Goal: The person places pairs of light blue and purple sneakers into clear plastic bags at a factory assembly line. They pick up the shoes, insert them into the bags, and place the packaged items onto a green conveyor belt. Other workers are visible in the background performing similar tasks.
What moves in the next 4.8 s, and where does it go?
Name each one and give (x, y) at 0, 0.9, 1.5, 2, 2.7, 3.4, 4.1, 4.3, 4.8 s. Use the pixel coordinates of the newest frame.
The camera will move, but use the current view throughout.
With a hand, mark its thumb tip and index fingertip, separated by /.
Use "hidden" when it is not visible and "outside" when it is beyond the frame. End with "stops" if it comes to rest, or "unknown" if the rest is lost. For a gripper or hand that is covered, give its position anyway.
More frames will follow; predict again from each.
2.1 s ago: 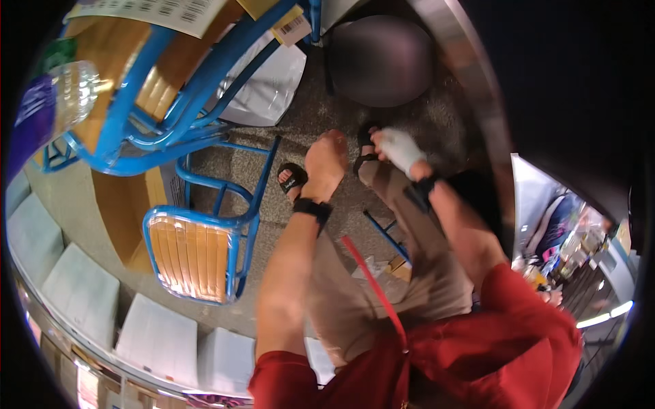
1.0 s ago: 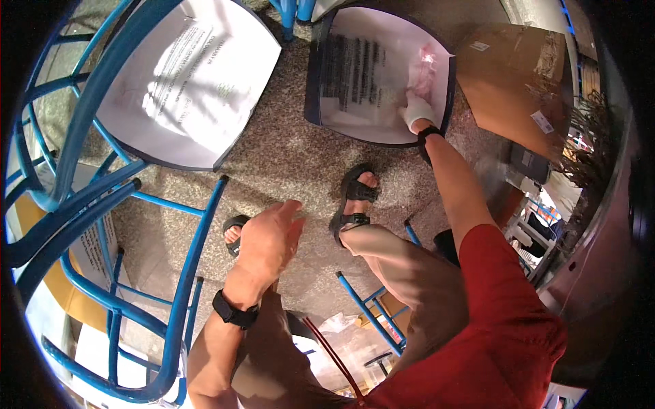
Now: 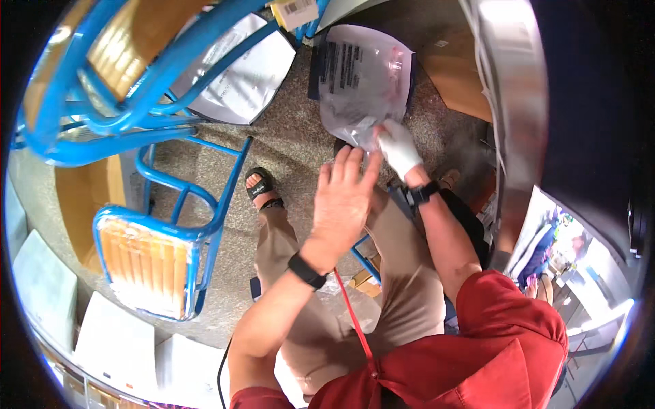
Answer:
navy and pink sneaker pair: hidden (514, 235) (514, 235) (514, 235) (513, 237) (565, 255) (571, 175) (576, 141) (586, 79)
clear plastic bag: (363, 90) (532, 328) (578, 244) (569, 249) (575, 222) (556, 221) (570, 190) (575, 157) (585, 86)
left hand: (365, 193)/(376, 152) (546, 360)/(567, 326) (624, 261)/(620, 263) (587, 321)/(586, 322) (622, 237)/(621, 233) (623, 227)/(621, 224) (597, 288)/(595, 288) (605, 272)/(604, 270) unknown
right hand: (376, 129)/(375, 134) (583, 329)/(583, 315) (583, 275)/(573, 271) (582, 246)/(582, 232) (530, 288)/(546, 276) (577, 312)/(578, 293) (595, 235)/(596, 225) (606, 200)/(598, 195) (605, 150)/(594, 139)

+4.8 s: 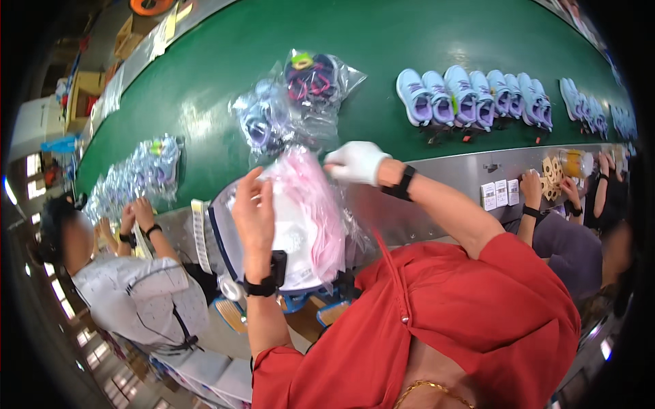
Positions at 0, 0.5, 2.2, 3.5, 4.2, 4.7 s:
bunch of clear pink-edged bags: (297, 220) (290, 221) (307, 247) (378, 117) (383, 100) (454, 90)
light blue and purple sneaker pair: (425, 97) (425, 97) (425, 97) (425, 97) (473, 76) (434, 152)
left hand: (280, 185)/(265, 171) (315, 214)/(303, 211) (256, 234)/(278, 199) (341, 104)/(341, 109) (366, 73)/(362, 69) (464, 92)/(454, 95)
right hand: (335, 167)/(335, 162) (402, 198)/(400, 194) (357, 246)/(352, 223) (467, 127)/(462, 116) (539, 85)/(497, 73) (447, 207)/(448, 193)

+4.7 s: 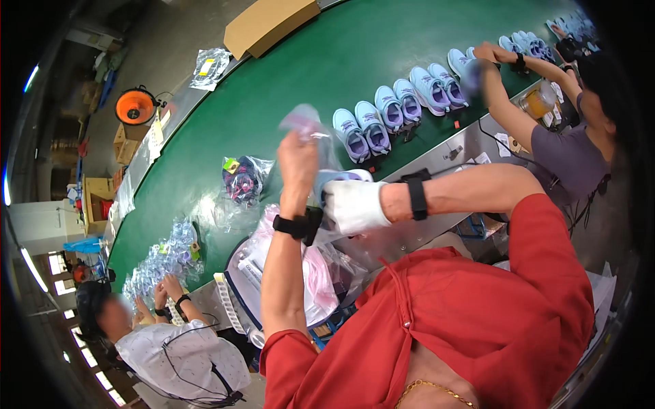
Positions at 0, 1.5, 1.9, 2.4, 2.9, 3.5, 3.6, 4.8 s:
bunch of clear pink-edged bags: (307, 143) (290, 132) (308, 154) (318, 145) (300, 159) (287, 155) (287, 164) (346, 152)
light blue and purple sneaker pair: (336, 187) hidden (277, 139) stops
light blue and purple sneaker pair: (361, 131) (361, 131) (361, 131) (361, 131) (361, 131) (342, 135) (340, 132) (363, 153)
left hand: (322, 138)/(320, 143) (311, 156)/(304, 152) (304, 146)/(305, 143) (316, 152)/(316, 151) (288, 169)/(286, 167) (263, 162)/(265, 161) (260, 167)/(262, 166) (356, 188)/(360, 175)
right hand: (357, 224)/(353, 213) (280, 171)/(282, 169) (331, 166)/(332, 173) (354, 176)/(346, 164) (342, 210)/(336, 205) (341, 179)/(345, 169) (346, 158)/(350, 149) (366, 200)/(372, 196)

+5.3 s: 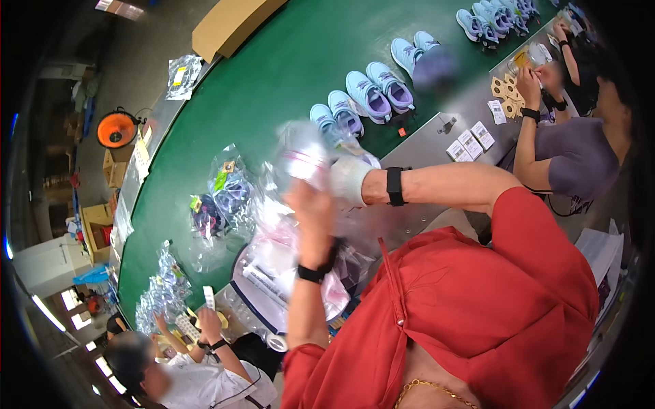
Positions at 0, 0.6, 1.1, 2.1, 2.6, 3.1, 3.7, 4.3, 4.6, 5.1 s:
bunch of clear pink-edged bags: (300, 164) (282, 135) (272, 159) (300, 151) (245, 190) (252, 190) (279, 140) (343, 156) (328, 177) (287, 151)
light blue and purple sneaker pair: (346, 155) (336, 160) (317, 162) (252, 171) stops
light blue and purple sneaker pair: (337, 116) (337, 116) (337, 116) (337, 116) (337, 116) (309, 138) (325, 158) (352, 183) (337, 173) (307, 152)
left hand: (319, 171)/(314, 185) (301, 128)/(296, 131) (287, 186)/(278, 178) (310, 185)/(303, 181) (216, 204)/(213, 204) (222, 204)/(220, 195) (293, 149)/(289, 142) (331, 170)/(331, 163) (345, 209)/(335, 189) (313, 180)/(301, 171)
right hand: (339, 196)/(341, 190) (329, 194)/(322, 189) (267, 181)/(265, 173) (306, 188)/(299, 178) (287, 224)/(282, 222) (307, 179)/(313, 166) (335, 197)/(337, 180) (342, 213)/(337, 200) (308, 195)/(311, 191) (276, 179)/(275, 169)

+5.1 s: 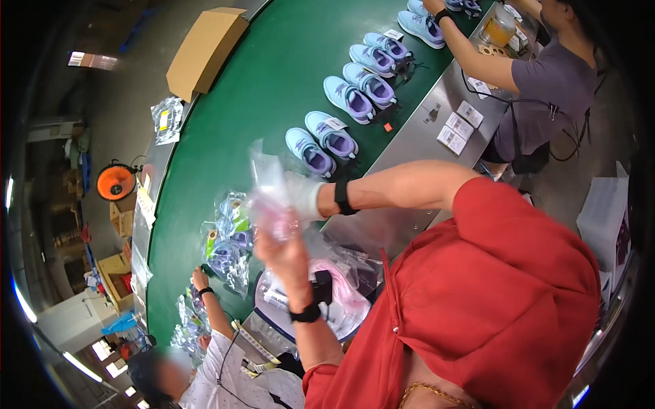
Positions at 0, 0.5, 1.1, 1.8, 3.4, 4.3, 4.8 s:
bunch of clear pink-edged bags: (271, 194) (240, 218) (286, 197) (264, 222) (338, 161) (261, 171) (300, 180)
light blue and purple sneaker pair: (289, 190) (254, 178) stops
light blue and purple sneaker pair: (321, 143) (321, 143) (321, 143) (321, 143) (334, 197) (286, 190) (257, 186)
left hand: (300, 214)/(288, 209) (228, 230)/(228, 228) (258, 219)/(258, 214) (239, 248)/(236, 244) (338, 168)/(338, 162) (279, 194)/(274, 193) (282, 188)/(281, 183)
right hand: (272, 215)/(269, 206) (291, 226)/(294, 220) (327, 158)/(321, 142) (318, 256)/(307, 253) (364, 220)/(358, 208) (268, 200)/(267, 194) (327, 182)/(332, 180)

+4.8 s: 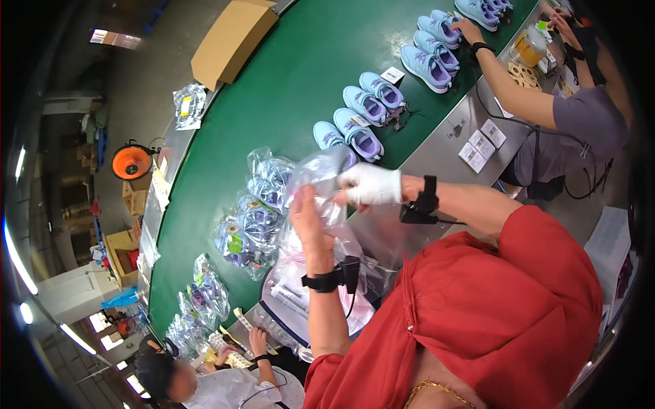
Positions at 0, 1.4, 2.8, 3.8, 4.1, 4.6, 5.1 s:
bunch of clear pink-edged bags: (315, 186) (336, 200) (292, 199) (333, 196) (312, 174) (303, 181) (310, 192)
light blue and purple sneaker pair: (348, 138) (348, 138) (322, 148) (348, 188) (364, 182) (315, 182) (273, 184)
left hand: (297, 192)/(297, 186) (373, 251)/(372, 246) (263, 191)/(270, 189) (350, 221)/(354, 206) (321, 174)/(318, 173) (317, 219)/(308, 217) (301, 195)/(299, 190)
right hand: (340, 193)/(346, 190) (351, 194)/(346, 190) (378, 124)/(363, 145) (349, 214)/(355, 209) (352, 222)/(348, 215) (284, 203)/(280, 190) (328, 214)/(333, 213)

